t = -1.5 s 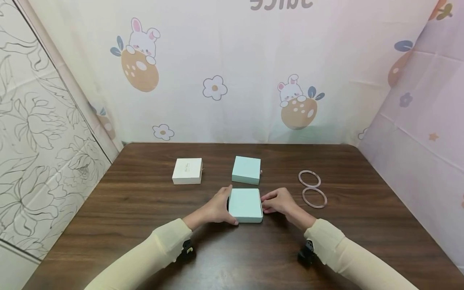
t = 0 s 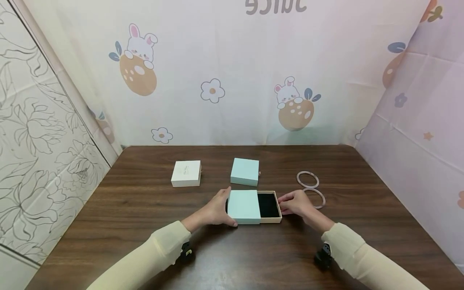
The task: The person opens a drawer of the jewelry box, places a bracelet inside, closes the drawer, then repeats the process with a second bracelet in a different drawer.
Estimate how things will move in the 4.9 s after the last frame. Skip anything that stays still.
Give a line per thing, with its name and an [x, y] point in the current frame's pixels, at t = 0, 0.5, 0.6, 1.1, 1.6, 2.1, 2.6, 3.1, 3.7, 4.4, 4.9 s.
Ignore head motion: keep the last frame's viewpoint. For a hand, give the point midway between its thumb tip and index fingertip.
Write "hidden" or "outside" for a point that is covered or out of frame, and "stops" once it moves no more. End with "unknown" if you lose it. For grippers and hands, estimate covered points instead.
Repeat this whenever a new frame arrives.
pale pink bangle bracelet: [313, 198] [313, 198] [313, 198] [313, 198] [313, 198] [313, 198] [313, 198] [311, 197] [301, 195] [284, 200] [273, 203]
right hand: [287, 205] [291, 206] [292, 206] [304, 197] [324, 190] [327, 195] [328, 193] [329, 193] [318, 192] [301, 195] [288, 199]

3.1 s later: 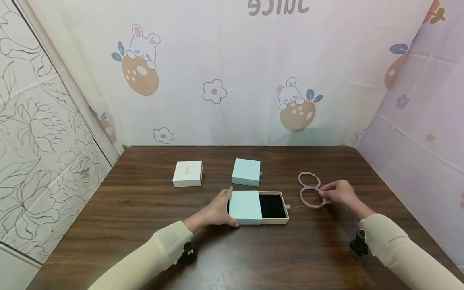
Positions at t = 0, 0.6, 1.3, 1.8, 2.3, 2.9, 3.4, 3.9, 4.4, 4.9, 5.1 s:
pale pink bangle bracelet: [312, 197] [302, 196] [286, 200] [275, 204] [272, 205] [271, 205] stops
right hand: [330, 193] [319, 193] [302, 196] [290, 200] [285, 199] [282, 198] [282, 199] [291, 195] [292, 207] stops

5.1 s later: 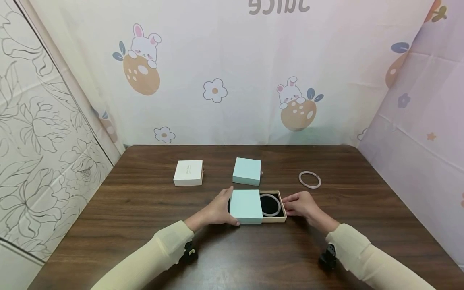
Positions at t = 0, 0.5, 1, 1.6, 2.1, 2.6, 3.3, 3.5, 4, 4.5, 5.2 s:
mint green jewelry box: [246, 205] [246, 205] [246, 206] [246, 205] [246, 206] [247, 206] [246, 206] [246, 206] [246, 206] [246, 206] [263, 199]
left hand: [243, 205] [243, 205] [243, 205] [243, 205] [243, 205] [243, 205] [243, 205] [243, 205] [242, 205] [241, 208] [257, 200]
right hand: [290, 206] [289, 206] [285, 207] [276, 207] [273, 206] [271, 207] [268, 206] [268, 206] [270, 211] [267, 216] [284, 208]

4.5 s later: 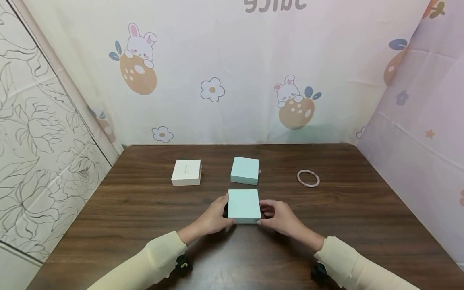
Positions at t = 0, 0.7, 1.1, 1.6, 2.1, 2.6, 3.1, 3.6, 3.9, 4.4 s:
mint green jewelry box: [244, 205] [260, 198] [271, 189] [281, 181] [282, 175] stops
left hand: [238, 207] [255, 199] [266, 189] [277, 181] [279, 176] [281, 177] [279, 175] [259, 179] [236, 178] [197, 174]
right hand: [265, 215] [281, 207] [293, 197] [302, 188] [303, 180] [302, 178] [303, 177] [295, 171] [273, 171] [242, 175]

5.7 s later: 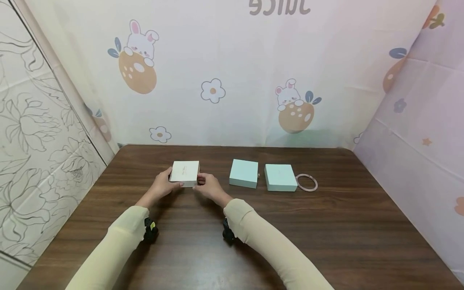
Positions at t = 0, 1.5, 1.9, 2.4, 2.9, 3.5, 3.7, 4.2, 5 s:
white jewelry box: [184, 173] [200, 177] [212, 183] [225, 193] [235, 199] [242, 205] stops
left hand: [184, 176] [197, 179] [207, 185] [219, 195] [229, 203] [237, 209] [237, 209] [235, 207] [237, 204]
right hand: [200, 182] [218, 184] [231, 191] [246, 201] [256, 209] [263, 216] [263, 215] [271, 205] [262, 206]

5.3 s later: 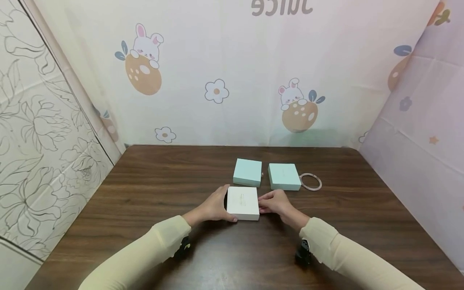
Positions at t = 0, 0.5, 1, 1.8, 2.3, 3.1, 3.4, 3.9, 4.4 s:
right hand: [266, 204] [269, 204] [271, 205] [275, 205] [278, 205] [282, 205] [284, 205] [287, 205] [290, 205]

